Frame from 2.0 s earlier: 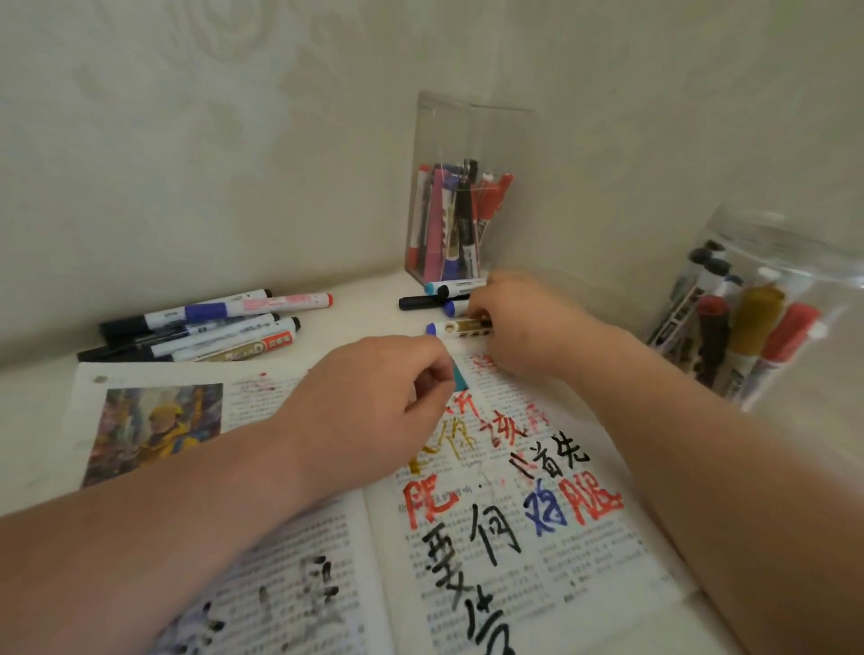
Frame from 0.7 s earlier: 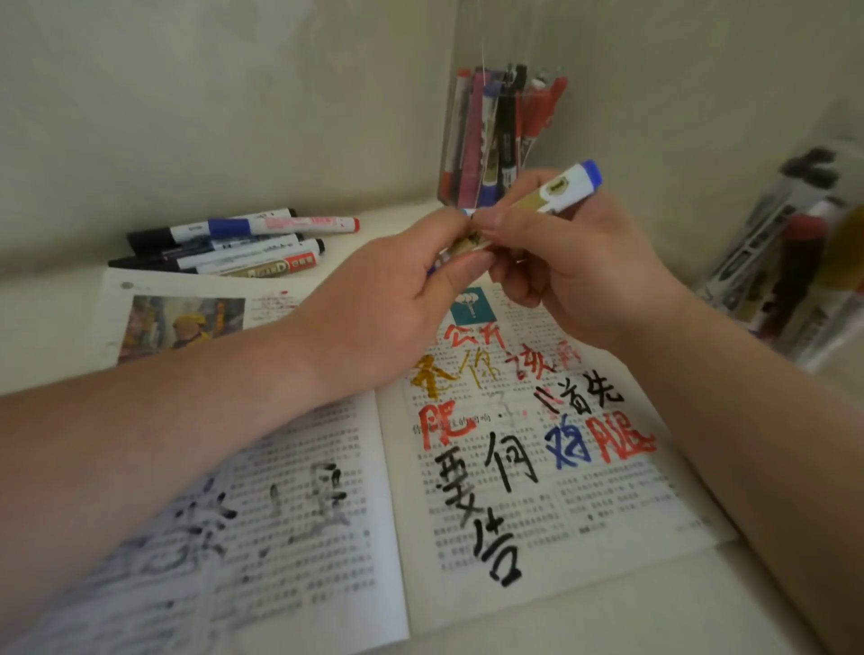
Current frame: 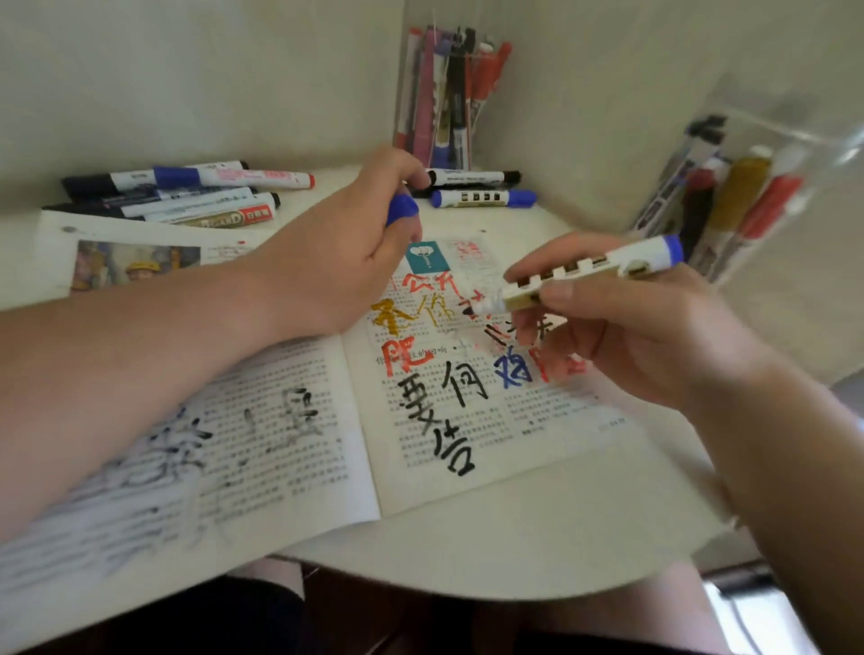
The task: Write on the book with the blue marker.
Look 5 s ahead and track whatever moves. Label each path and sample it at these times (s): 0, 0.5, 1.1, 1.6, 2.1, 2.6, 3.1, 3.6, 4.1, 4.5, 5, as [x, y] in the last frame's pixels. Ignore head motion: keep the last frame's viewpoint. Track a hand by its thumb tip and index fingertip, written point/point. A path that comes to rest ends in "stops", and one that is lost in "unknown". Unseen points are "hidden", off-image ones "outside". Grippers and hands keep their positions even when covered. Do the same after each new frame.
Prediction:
blue marker with white and gold barrel: [581, 277] [583, 326] [588, 321] [590, 326] [598, 343] [607, 331] [603, 328] [597, 333] [502, 76] [502, 141] [460, 192]
blue marker cap: [401, 208] [434, 277] [427, 303] [433, 293] [432, 282] [435, 278] [437, 284] [441, 286] [414, 248] [428, 259] [425, 261]
left hand: [416, 221]/[432, 187] [454, 295]/[459, 269] [456, 273]/[450, 280] [457, 279]/[457, 279] [452, 289]/[457, 266] [449, 299]/[462, 264] [444, 310]/[465, 260] [450, 314]/[463, 259] [431, 271]/[434, 187] [441, 282]/[445, 201] [440, 281]/[445, 200]
right hand: [534, 302]/[512, 282] [518, 366]/[528, 368] [519, 361]/[532, 365] [524, 371]/[530, 374] [545, 396]/[545, 391] [554, 380]/[543, 374] [540, 378]/[543, 371] [547, 397]/[560, 390] [456, 144]/[462, 146] [453, 181]/[462, 185] [429, 189]/[436, 211]

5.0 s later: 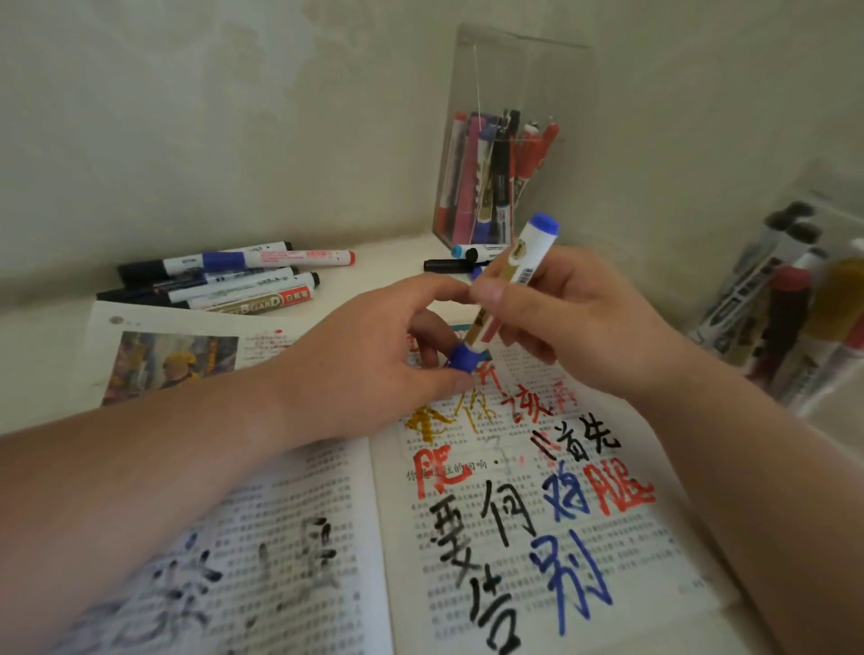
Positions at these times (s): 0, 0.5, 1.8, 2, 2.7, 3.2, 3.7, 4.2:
blue marker with white and gold barrel: [505, 290] [484, 290] [547, 247] [851, 38] [843, 252] stops
blue marker cap: [464, 358] [457, 359] [525, 331] [712, 195] hidden hidden hidden hidden
blue marker with white and gold barrel: [525, 284] [525, 284] [525, 284] [525, 284] [525, 284] [515, 270] [504, 292] [494, 233]
left hand: [481, 381]/[488, 293] [477, 378]/[484, 286] [511, 312]/[509, 320] [507, 314]/[495, 343] [478, 352]/[457, 369] [471, 350]/[444, 367] [464, 342]/[449, 360] [493, 320]/[473, 251]
right hand: [471, 288]/[478, 307] [451, 266]/[460, 288] [533, 182]/[550, 142] outside outside [545, 278]/[527, 265] [546, 298]/[520, 286] [514, 257]/[523, 235]

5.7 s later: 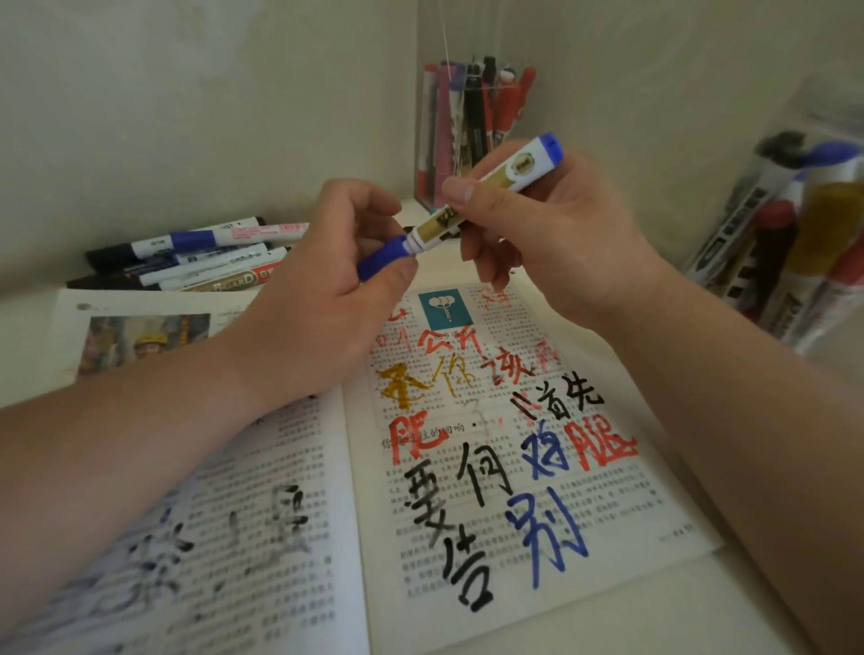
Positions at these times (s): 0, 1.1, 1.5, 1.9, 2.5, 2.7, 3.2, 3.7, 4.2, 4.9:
blue marker with white and gold barrel: [466, 205] [524, 181] [585, 120] [535, 166] [465, 253] [494, 249] [411, 287] [398, 292] [450, 215] [456, 204]
blue marker cap: [383, 258] [491, 266] [536, 231] [545, 265] [514, 316] [547, 308] [503, 341] [495, 319] [488, 299] [318, 222]
printed book page: [502, 446] [502, 446] [512, 426] [505, 440] [480, 426] [413, 449] [246, 486] [259, 498] [267, 458] [267, 458]
left hand: [418, 260]/[406, 203] [466, 342]/[426, 276] [438, 321]/[424, 243] [383, 291]/[396, 289] [331, 304]/[317, 291] [278, 295]/[277, 299] [223, 261]/[204, 302] [358, 426]/[354, 394] [443, 345]/[358, 348] [334, 211]/[335, 258]
right hand: [452, 186]/[459, 213] [467, 218]/[475, 218] [515, 138]/[522, 147] [488, 183]/[498, 210] [435, 270]/[474, 297] [465, 261]/[507, 286] [415, 311]/[470, 315] [403, 320]/[457, 330] [420, 239]/[456, 268] [421, 249]/[421, 245]

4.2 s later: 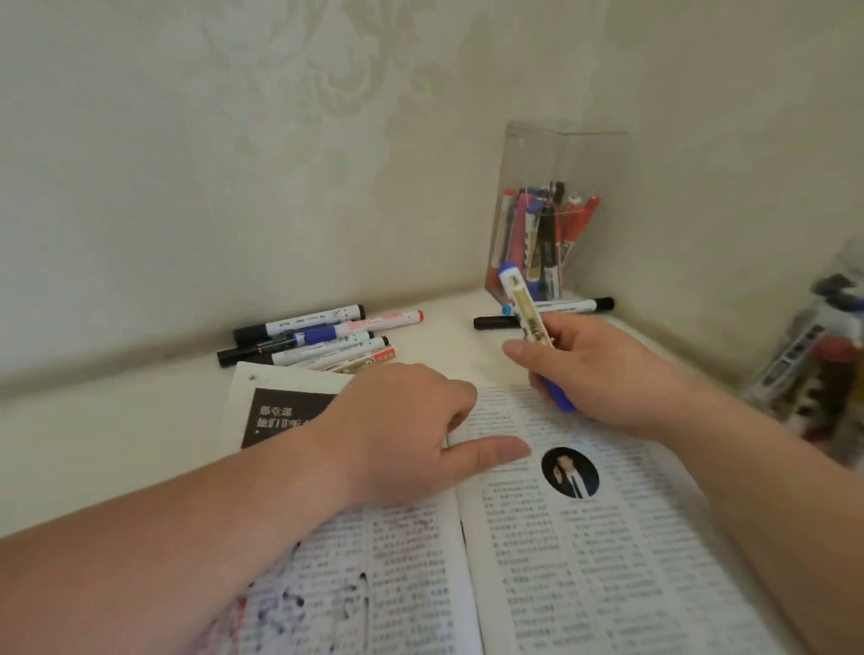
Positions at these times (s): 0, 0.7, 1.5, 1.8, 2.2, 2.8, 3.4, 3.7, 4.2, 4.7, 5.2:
blue marker with white and gold barrel: [533, 331] [548, 324] [534, 334] [511, 335] [522, 332] [526, 342] [535, 351] [571, 305] [519, 348] [505, 349] [505, 290]
blue marker cap: [559, 396] [419, 322] [434, 329] [434, 332] [433, 333] [435, 337] [442, 350] [468, 377] [482, 405] [471, 426] [451, 303]
left hand: [527, 443]/[444, 431] [432, 314]/[427, 350] [444, 323]/[438, 359] [446, 325]/[438, 361] [446, 328]/[441, 363] [450, 335]/[444, 365] [465, 354]/[451, 365] [496, 390]/[488, 375] [506, 422]/[474, 415] [493, 405]/[478, 414] [469, 397]/[445, 378]
right hand: [501, 341]/[529, 365] [500, 347]/[501, 345] [493, 354]/[502, 367] [470, 350]/[491, 381] [482, 353]/[497, 371] [485, 369]/[499, 384] [501, 379]/[516, 395] [520, 302]/[541, 336] [473, 376]/[481, 385] [459, 369]/[477, 363] [563, 253]/[572, 261]

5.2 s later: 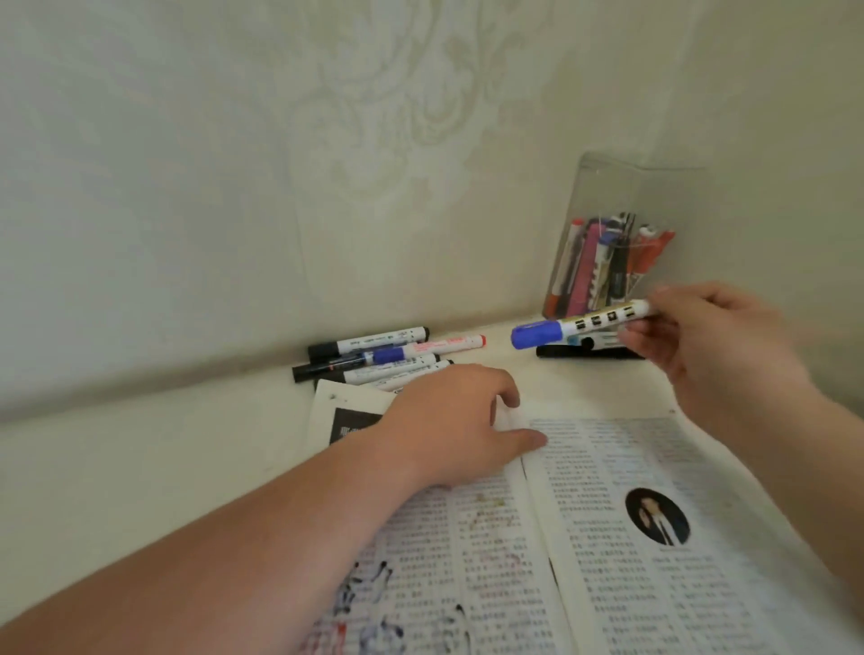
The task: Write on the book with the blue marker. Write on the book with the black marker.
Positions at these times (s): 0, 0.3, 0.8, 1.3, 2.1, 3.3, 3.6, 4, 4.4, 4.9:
blue marker with white and gold barrel: [590, 323] [489, 319] [408, 348] stops
blue marker cap: [536, 334] [446, 333] [368, 355] stops
black marker with white barrel: [606, 342] hidden hidden hidden [610, 362] [628, 373] [613, 367] [613, 363] [646, 364] [627, 370]
left hand: [549, 429]/[519, 407] [484, 379]/[465, 392] [536, 430]/[530, 416] [558, 422]/[543, 427] [561, 383]/[571, 382] [588, 482]/[545, 396] [586, 484]/[545, 397] [586, 483]/[543, 398] [590, 482]/[549, 395] [590, 483]/[551, 396]
right hand: [648, 287]/[660, 297] [535, 284]/[533, 292] [610, 334]/[591, 339] [601, 353]/[589, 350] [585, 367]/[572, 365] [574, 404]/[584, 397] [562, 383]/[580, 394] [569, 397]/[593, 406] [582, 398]/[585, 395] [571, 399]/[578, 404]

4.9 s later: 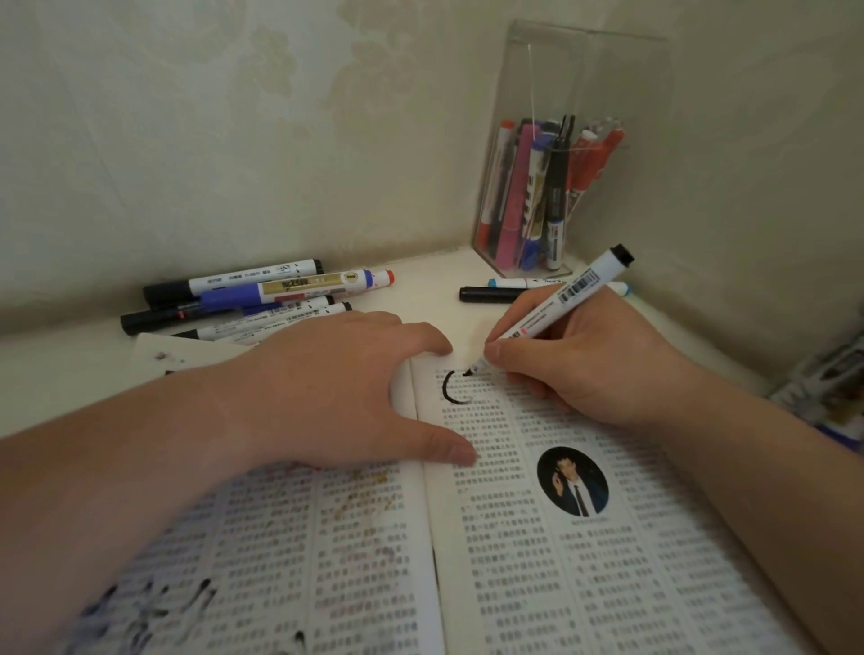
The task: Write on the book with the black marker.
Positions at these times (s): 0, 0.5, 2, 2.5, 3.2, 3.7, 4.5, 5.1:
black marker with white barrel: [553, 307] [559, 302] [581, 291] [599, 272] [541, 297] [503, 309] [565, 289] [569, 296]
black marker cap: hidden hidden hidden [433, 331] hidden hidden [455, 380] [464, 383]
left hand: [491, 453]/[464, 342] [492, 452]/[464, 341] [492, 452]/[463, 340] [446, 340]/[481, 288] [500, 400]/[522, 273] [504, 409]/[509, 293] [481, 394]/[484, 289] [485, 400]/[490, 289]
right hand: [484, 344]/[492, 351] [490, 355]/[500, 362] [515, 331]/[527, 340] [538, 294]/[549, 313] [457, 348]/[476, 357] [461, 332]/[463, 347] [525, 293]/[527, 316] [528, 293]/[534, 324]

